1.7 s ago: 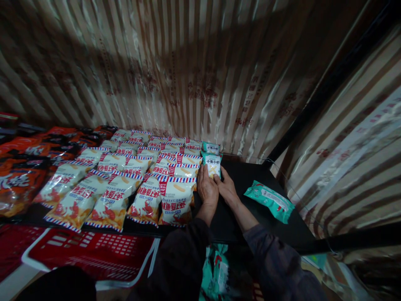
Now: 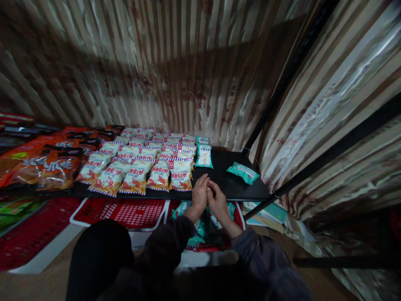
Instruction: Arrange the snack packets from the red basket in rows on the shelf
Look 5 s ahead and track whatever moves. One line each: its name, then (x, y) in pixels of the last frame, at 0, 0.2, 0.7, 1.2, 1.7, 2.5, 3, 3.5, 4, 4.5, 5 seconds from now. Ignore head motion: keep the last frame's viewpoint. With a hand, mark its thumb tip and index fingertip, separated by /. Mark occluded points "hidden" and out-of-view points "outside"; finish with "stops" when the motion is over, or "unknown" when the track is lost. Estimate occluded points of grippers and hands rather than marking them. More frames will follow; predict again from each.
teal snack packet: hidden hidden (194, 216) (194, 216) (193, 217) (192, 218) (194, 220) (194, 220) (199, 211) (197, 205) (202, 214)
left hand: (204, 186)/(210, 178) (199, 202)/(207, 196) (183, 218)/(185, 207) (189, 220)/(186, 204) (186, 226)/(186, 207) (186, 233)/(188, 210) (188, 233)/(189, 211) (182, 225)/(186, 221) (184, 212)/(186, 208) (190, 200)/(190, 197) (207, 205)/(202, 205)
right hand: (208, 189)/(205, 181) (206, 205)/(202, 200) (202, 218)/(200, 210) (197, 218)/(199, 210) (201, 214)/(202, 206) (205, 206)/(203, 211) (201, 211)/(201, 211) (202, 214)/(202, 217) (212, 207)/(212, 209) (223, 200)/(217, 202) (207, 212)/(202, 206)

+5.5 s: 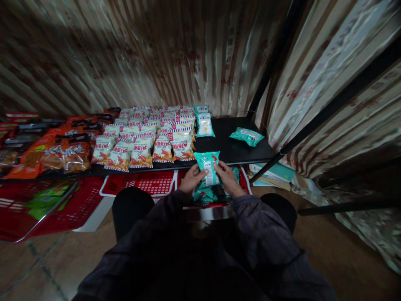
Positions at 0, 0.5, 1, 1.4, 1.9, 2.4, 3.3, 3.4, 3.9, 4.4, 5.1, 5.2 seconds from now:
teal snack packet: (208, 169) (207, 176) (211, 179) (208, 176) (204, 158) (207, 158) (209, 153) (210, 153) (216, 155) (217, 155) (220, 157) (221, 158)
left hand: (209, 170)/(206, 164) (209, 178)/(206, 169) (211, 173)/(209, 169) (203, 159)/(199, 168) (192, 146)/(191, 155) (196, 143)/(194, 152) (208, 165)/(203, 162) (207, 166)/(203, 162) (211, 170)/(211, 159) (219, 174)/(221, 162) (222, 184)/(229, 176) (223, 186)/(229, 179)
right hand: (214, 163)/(210, 163) (218, 162)/(216, 164) (220, 161)/(220, 164) (221, 158)/(219, 164) (218, 167)/(219, 169) (220, 167)/(223, 168) (222, 167)/(227, 163) (223, 167)/(226, 160) (222, 169)/(222, 159) stops

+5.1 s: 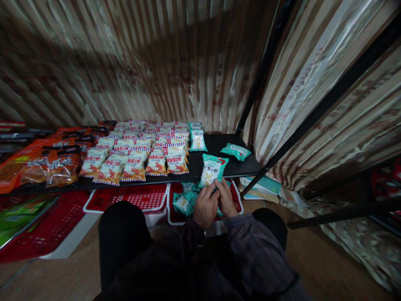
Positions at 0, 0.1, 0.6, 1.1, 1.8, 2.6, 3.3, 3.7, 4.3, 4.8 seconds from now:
teal snack packet: (212, 171) (213, 172) (204, 172) (205, 174) (207, 175) (207, 173) (212, 178) (212, 178) (208, 156) (201, 146)
left hand: (215, 198)/(221, 190) (215, 200)/(221, 193) (209, 195)/(218, 192) (196, 164)/(197, 160) (196, 162)/(196, 166) (204, 186)/(201, 178) (201, 191)/(201, 178) (201, 194)/(203, 178) (201, 169)/(200, 157) (200, 160)/(193, 149)
right hand: (215, 180)/(213, 177) (214, 181)/(213, 175) (213, 180)/(212, 174) (212, 181)/(211, 175) (215, 180)/(212, 178) (215, 180)/(213, 178) (216, 177)/(213, 178) (217, 177)/(214, 178) (211, 156)/(210, 155) (204, 144)/(204, 143)

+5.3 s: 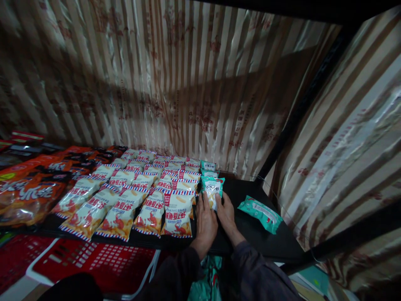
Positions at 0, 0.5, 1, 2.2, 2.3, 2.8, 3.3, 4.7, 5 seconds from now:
teal snack packet: (213, 191) (212, 193) (212, 190) (211, 189) (211, 190) (211, 190) (212, 191) (180, 182) (180, 182)
left hand: (209, 211)/(204, 194) (210, 206)/(204, 191) (211, 197)/(202, 186) (209, 194)/(202, 185) (209, 194)/(202, 185) (208, 194)/(203, 185) (208, 194)/(201, 185) (188, 203)/(190, 188) (188, 202)/(190, 189)
right hand: (218, 194)/(216, 191) (217, 192)/(219, 187) (217, 192)/(219, 186) (216, 191)/(214, 188) (215, 191)/(214, 189) (215, 191)/(215, 189) (216, 190)/(219, 188) (191, 190)/(194, 184) (191, 188)/(194, 184)

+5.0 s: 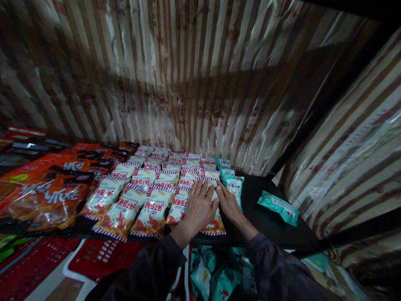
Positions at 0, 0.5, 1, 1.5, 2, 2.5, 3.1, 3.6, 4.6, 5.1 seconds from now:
left hand: (215, 198)/(214, 186) (217, 199)/(215, 186) (217, 200)/(214, 187) (217, 199)/(212, 186) (216, 196)/(213, 183) (213, 197)/(212, 184) (210, 212)/(210, 195) (213, 215)/(215, 199) (214, 216)/(217, 199) (248, 235)/(245, 211)
right hand: (217, 185)/(214, 180) (212, 171)/(207, 169) (203, 172)/(203, 168) (202, 171)/(201, 166) (227, 189)/(226, 179) (219, 201)/(220, 190) (213, 219)/(219, 201) (214, 214)/(217, 198) (221, 219)/(226, 202) (245, 202)/(244, 191)

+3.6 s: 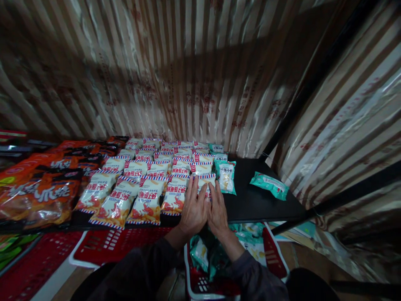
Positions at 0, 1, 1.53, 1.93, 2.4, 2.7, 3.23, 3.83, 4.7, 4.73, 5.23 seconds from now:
teal snack packet: hidden hidden hidden hidden hidden hidden hidden (220, 257) (227, 253) (227, 255) (224, 248)
left hand: (205, 199)/(207, 185) (207, 200)/(208, 184) (239, 213)/(235, 193) (233, 186)/(222, 176) (230, 184)/(219, 176) (230, 183)/(220, 177) (240, 190)/(229, 179) (219, 258)/(218, 242) (227, 256)/(222, 243) (227, 257)/(222, 243) (220, 250)/(215, 235)
right hand: (207, 199)/(210, 183) (214, 202)/(218, 186) (237, 184)/(237, 174) (234, 178)/(231, 168) (230, 178)/(226, 170) (230, 180)/(226, 171) (236, 185)/(233, 175) (229, 243)/(222, 230) (222, 241)/(215, 238) (222, 240)/(215, 237) (221, 231)/(215, 224)

